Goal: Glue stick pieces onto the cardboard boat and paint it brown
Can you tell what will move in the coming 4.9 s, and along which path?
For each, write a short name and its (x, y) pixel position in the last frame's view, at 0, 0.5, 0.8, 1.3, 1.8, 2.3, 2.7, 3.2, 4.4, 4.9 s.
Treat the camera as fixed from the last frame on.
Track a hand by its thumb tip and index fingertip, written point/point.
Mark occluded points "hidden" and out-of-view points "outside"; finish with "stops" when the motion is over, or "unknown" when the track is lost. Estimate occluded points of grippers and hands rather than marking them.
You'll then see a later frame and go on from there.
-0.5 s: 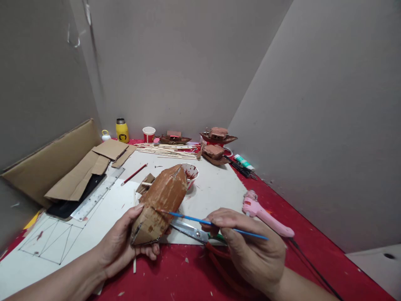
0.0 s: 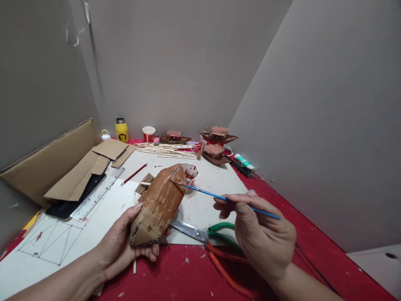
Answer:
brown cardboard boat: (159, 205) (158, 205) (157, 204) (158, 206) (158, 205) (158, 204) (156, 203) (156, 203) (153, 200) (151, 200)
thin blue paintbrush: (224, 199) (215, 213) (215, 217) (227, 206) (230, 204) (223, 216) (223, 210) (217, 230) hidden (217, 234)
left hand: (144, 205)/(163, 217) (143, 204)/(162, 216) (143, 204)/(161, 214) (144, 206)/(161, 214) (145, 207)/(163, 218) (145, 205)/(162, 220) (142, 201)/(160, 212) (142, 202)/(159, 211) (131, 197)/(162, 213) (132, 197)/(160, 212)
right hand: (234, 205)/(232, 199) (226, 215)/(219, 211) (227, 216)/(219, 213) (236, 209)/(231, 204) (237, 210)/(239, 204) (230, 224)/(228, 219) (229, 215)/(227, 213) (225, 230)/(218, 228) unknown

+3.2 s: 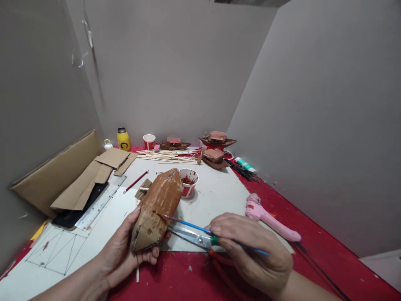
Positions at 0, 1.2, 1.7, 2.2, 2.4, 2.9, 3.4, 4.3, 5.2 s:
brown cardboard boat: (157, 210) (153, 206) (152, 206) (151, 206) (154, 217) (175, 237) (158, 195) (181, 197) (169, 168)
thin blue paintbrush: (213, 234) hidden (214, 238) (247, 186) (245, 173) (271, 178) (246, 183) (249, 190) (237, 186)
left hand: (143, 209)/(160, 218) (133, 205)/(163, 220) (134, 204)/(161, 218) (129, 208)/(159, 222) (127, 217)/(160, 239) (138, 244)/(166, 247) (115, 220)/(162, 219) (149, 206)/(185, 221) (159, 203)/(138, 153)

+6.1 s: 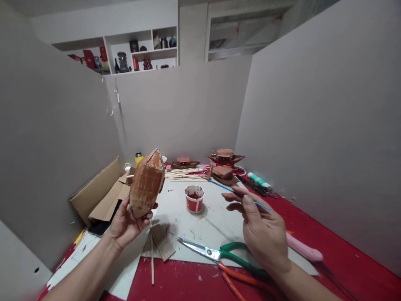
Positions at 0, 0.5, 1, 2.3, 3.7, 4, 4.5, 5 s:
brown cardboard boat: (147, 184) (150, 186) (167, 202) (150, 185) (152, 191) (154, 193) stops
thin blue paintbrush: (241, 196) (223, 184) (248, 170) (210, 184) (243, 185) (222, 180) (218, 181) (217, 188)
left hand: (133, 197)/(150, 198) (134, 199)/(150, 200) (141, 220)/(152, 189) (134, 195)/(147, 195) (137, 199)/(149, 200) (138, 201)/(150, 201) stops
right hand: (243, 195)/(233, 188) (232, 179)/(221, 182) (252, 170)/(242, 168) (209, 175)/(210, 184) (250, 182)/(245, 182) (237, 175)/(231, 178) (228, 176)/(221, 178) (231, 182)/(223, 184)

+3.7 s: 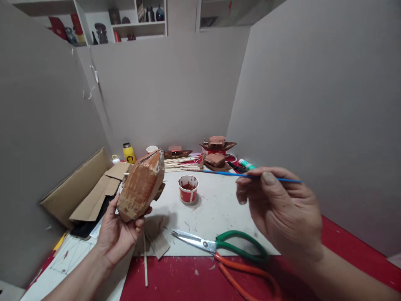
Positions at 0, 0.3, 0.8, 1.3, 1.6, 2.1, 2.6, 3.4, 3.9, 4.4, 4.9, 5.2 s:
brown cardboard boat: (141, 186) (143, 188) (146, 189) (145, 190) (146, 190) (149, 192) (150, 194) (152, 195) stops
thin blue paintbrush: (249, 176) (225, 172) (219, 173) (218, 181) (206, 186) (197, 206) (190, 208) (206, 199) (199, 212) (201, 212) (196, 223) (200, 208)
left hand: (123, 197)/(138, 197) (124, 199)/(138, 199) (127, 199)/(138, 197) (127, 198)/(138, 197) (128, 198)/(140, 198) (131, 199)/(146, 201) (133, 203)/(149, 204) (135, 203)/(151, 205) (136, 204)/(150, 204) stops
right hand: (260, 172)/(251, 172) (244, 165)/(235, 168) (233, 166)/(223, 168) (237, 174)/(226, 176) (223, 184)/(212, 185) (210, 208)/(200, 204) (202, 213)/(194, 209) (213, 207)/(210, 200) (208, 221)/(201, 214) (208, 223)/(198, 218) (205, 231)/(193, 226) (210, 220)/(200, 215)

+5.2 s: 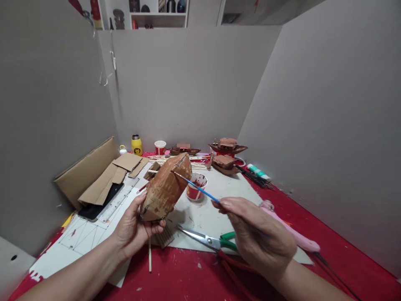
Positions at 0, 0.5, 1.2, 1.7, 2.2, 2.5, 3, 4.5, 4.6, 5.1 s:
brown cardboard boat: (165, 187) (166, 187) (165, 186) (166, 184) (167, 184) (167, 184) (158, 183) (183, 217) (187, 212) (173, 180)
thin blue paintbrush: (218, 202) (219, 205) (204, 213) (223, 204) (235, 181) (246, 183) (228, 187) (276, 165) (274, 163) (254, 165)
left hand: (150, 193)/(160, 196) (151, 193)/(157, 194) (153, 193)/(157, 189) (153, 193)/(155, 183) (153, 193)/(155, 180) (152, 193)/(154, 182) (140, 187)/(153, 190) (155, 222)/(166, 196) (162, 237)/(166, 190) (169, 217)/(137, 162)
right hand: (226, 215)/(220, 208) (230, 214)/(222, 208) (224, 223)/(211, 216) (229, 212)/(225, 204) (242, 184)/(236, 179) (250, 187)/(246, 180) (240, 197)/(234, 189) (305, 218)/(268, 164) (304, 195)/(269, 161) (269, 184)/(254, 162)

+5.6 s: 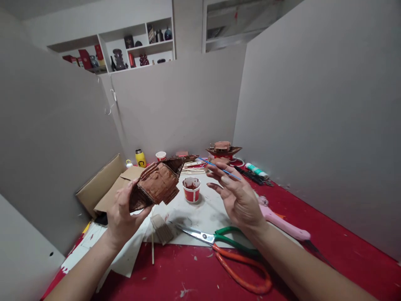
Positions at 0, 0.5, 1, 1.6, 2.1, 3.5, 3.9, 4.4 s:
brown cardboard boat: (157, 183) (152, 173) (148, 169) (155, 170) (181, 187) (155, 191) (165, 189) (180, 174)
thin blue paintbrush: (217, 168) (212, 171) (225, 171) (217, 175) (212, 181) (227, 160) (211, 165) (219, 158)
left hand: (151, 208)/(130, 187) (153, 195)/(125, 168) (131, 177)/(148, 179) (140, 185)/(158, 188) (152, 199)/(181, 208) (153, 213)/(168, 207) (147, 205)/(163, 202) (156, 201)/(163, 196)
right hand: (221, 176)/(219, 165) (213, 179)/(212, 169) (230, 172)/(223, 169) (213, 186)/(214, 172) (213, 216)/(201, 170) (216, 181)/(221, 164) (204, 178)/(203, 166) (210, 161)/(210, 154)

